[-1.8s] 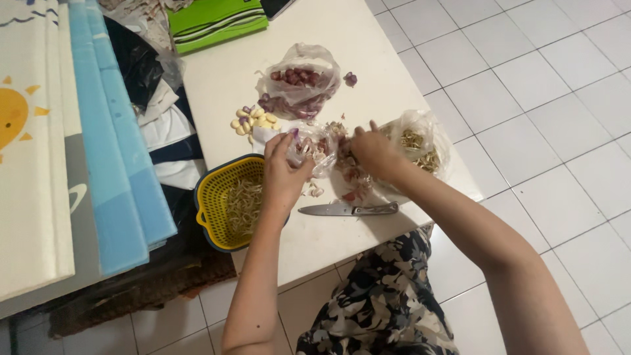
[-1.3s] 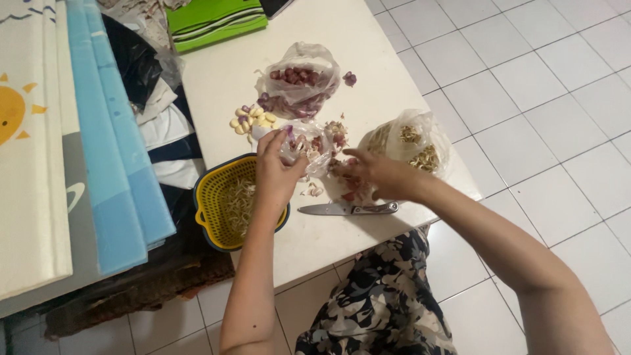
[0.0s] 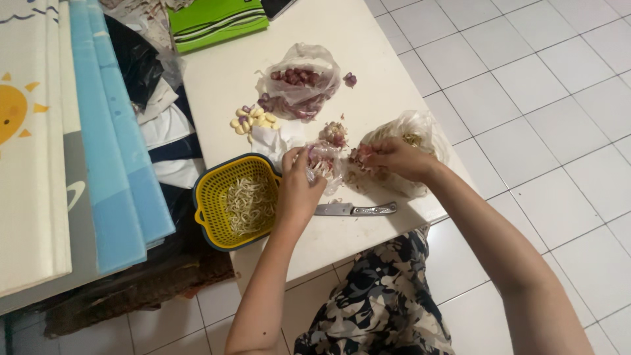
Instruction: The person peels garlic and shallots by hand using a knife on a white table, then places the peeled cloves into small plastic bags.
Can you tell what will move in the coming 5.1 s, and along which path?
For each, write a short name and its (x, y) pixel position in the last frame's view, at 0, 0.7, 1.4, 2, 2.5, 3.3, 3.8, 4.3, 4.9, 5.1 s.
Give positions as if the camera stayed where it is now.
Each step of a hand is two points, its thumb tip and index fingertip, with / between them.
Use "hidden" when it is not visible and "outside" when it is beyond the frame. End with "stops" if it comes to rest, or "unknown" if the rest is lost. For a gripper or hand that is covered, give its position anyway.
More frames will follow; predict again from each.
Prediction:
small clear plastic bag of scraps: (323, 166) (337, 168) (339, 170) (337, 183) (349, 191) (355, 197) (347, 221) (344, 236) (323, 247) (313, 244)
garlic bulb: (334, 133) (334, 133) (334, 133) (334, 133) (333, 131) (368, 109) stops
metal kitchen knife: (350, 209) (350, 209) (350, 209) (350, 209) (350, 209) (350, 209) (350, 209) (350, 209) (336, 202) (336, 205)
pile of shallot and garlic peels: (362, 158) (342, 163) (330, 158) (320, 152) (320, 152) (320, 152) (317, 154) (309, 166) (335, 167) (335, 167)
left hand: (321, 176)/(306, 148) (341, 180)/(326, 143) (340, 175)/(323, 148) (344, 200)/(323, 165) (352, 209)/(334, 177) (354, 218)/(337, 184) (345, 242)/(328, 207) (343, 256)/(326, 222) (322, 264)/(303, 232) (312, 263)/(291, 232)
right hand: (367, 163)/(362, 161) (335, 170)/(336, 169) (332, 163)/(332, 160) (351, 170)/(343, 173) (328, 145)/(327, 131) (362, 116)/(366, 112) (327, 136)/(329, 137) (310, 166)/(299, 161) (365, 215)/(362, 205) (361, 212)/(359, 202)

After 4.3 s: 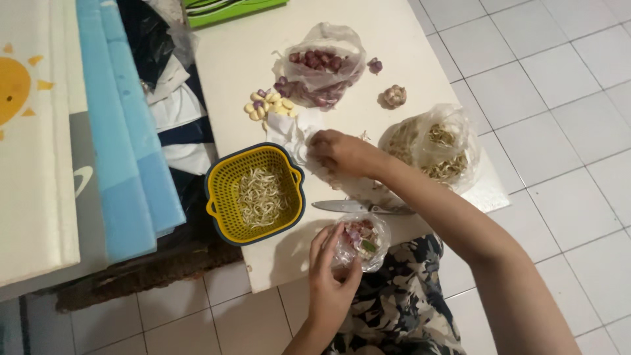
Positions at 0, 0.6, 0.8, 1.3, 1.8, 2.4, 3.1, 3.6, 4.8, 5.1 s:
small clear plastic bag of scraps: (360, 241) (338, 251) (327, 248) (307, 237) (310, 241) (335, 232) (345, 189) (334, 183) (354, 178) (353, 168)
metal kitchen knife: (361, 207) (358, 209) (356, 211) (363, 241) stops
pile of shallot and garlic peels: (323, 163) (351, 163) (351, 163) (351, 163) (351, 163) (336, 169) (358, 147) (344, 178) (356, 177) hidden
left hand: (358, 261)/(342, 225) (336, 269)/(317, 235) (325, 268)/(305, 234) (304, 256)/(279, 224) (307, 261)/(282, 226) (330, 252)/(311, 214) (356, 196)/(332, 162) (350, 195)/(334, 163) (353, 187)/(336, 159) (350, 172)/(337, 146)
right hand: (324, 161)/(312, 155) (380, 216)/(377, 205) (376, 213)/(374, 202) (388, 202)/(383, 194) (372, 218)/(372, 180) (324, 194)/(322, 168) (364, 134)/(351, 145) (343, 184)/(343, 181) (361, 171)/(358, 167) (366, 157)/(363, 151)

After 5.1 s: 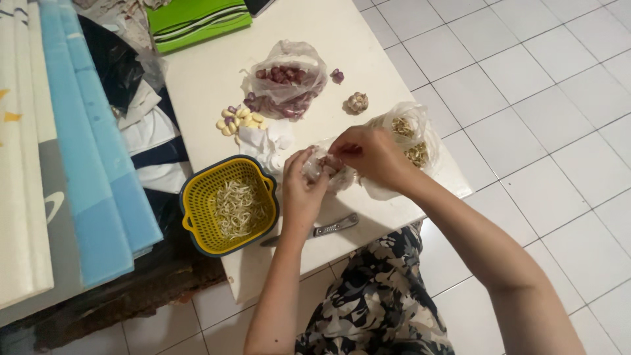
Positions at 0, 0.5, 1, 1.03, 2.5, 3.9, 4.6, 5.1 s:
small clear plastic bag of scraps: (329, 168) (307, 144) (299, 140) (299, 140) (307, 140) (322, 150) (321, 156) (332, 146)
left hand: (326, 172)/(312, 148) (304, 152)/(284, 127) (297, 150)/(278, 121) (297, 149)/(278, 120) (307, 150)/(286, 121) (324, 159)/(307, 135) (325, 170)/(305, 138) (343, 161)/(314, 127)
right hand: (339, 155)/(335, 150) (364, 191)/(355, 162) (342, 156)/(330, 137) (339, 162)/(329, 146) (338, 170)/(330, 165) (353, 208)/(340, 196) (331, 165)/(328, 165) (341, 137)/(340, 138)

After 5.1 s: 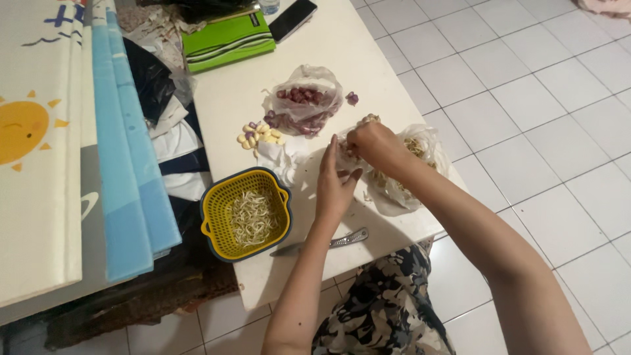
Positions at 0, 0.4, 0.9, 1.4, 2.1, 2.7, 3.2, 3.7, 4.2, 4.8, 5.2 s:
yellow and gray colander: (246, 213) (246, 213) (246, 213) (251, 209) (323, 196) (325, 196) (285, 196) stops
handful of bean sprouts: hidden hidden hidden hidden hidden hidden hidden (413, 169) (418, 162) (428, 164) (429, 168)
left hand: (359, 170)/(333, 136) (332, 173)/(328, 128) (315, 179)/(310, 149) (300, 235)/(283, 211) (364, 226)/(361, 205) (362, 226)/(358, 206) (400, 184)/(400, 153) (402, 188)/(401, 154) (375, 158)/(387, 155) (367, 165)/(382, 160) (381, 160)/(400, 150)
right hand: (358, 147)/(357, 149) (358, 137)/(355, 134) (370, 199)/(369, 190) (351, 208)/(345, 203) (377, 245)/(362, 231) (377, 204)/(375, 199) (414, 188)/(405, 169) (421, 182)/(414, 176) (423, 160)/(420, 151) (439, 159)/(435, 148) (430, 162)/(424, 154)

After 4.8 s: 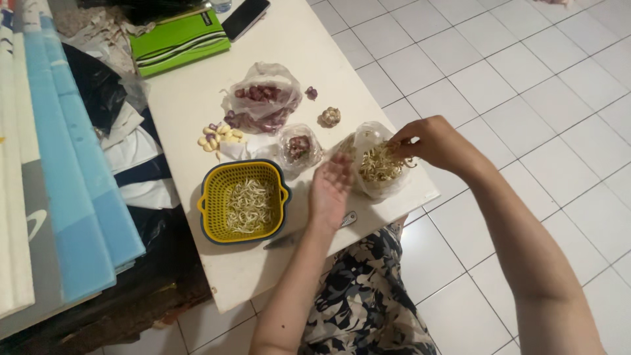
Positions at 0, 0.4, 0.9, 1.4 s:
handful of bean sprouts: (386, 158) (388, 161) (336, 173) (329, 195)
left hand: (329, 164)/(343, 158) (343, 158)/(361, 147) (325, 160)/(341, 153) (325, 173)/(335, 160)
right hand: (396, 152)/(392, 141) (388, 156)/(381, 148) (338, 176)/(330, 169) (339, 176)/(339, 171)

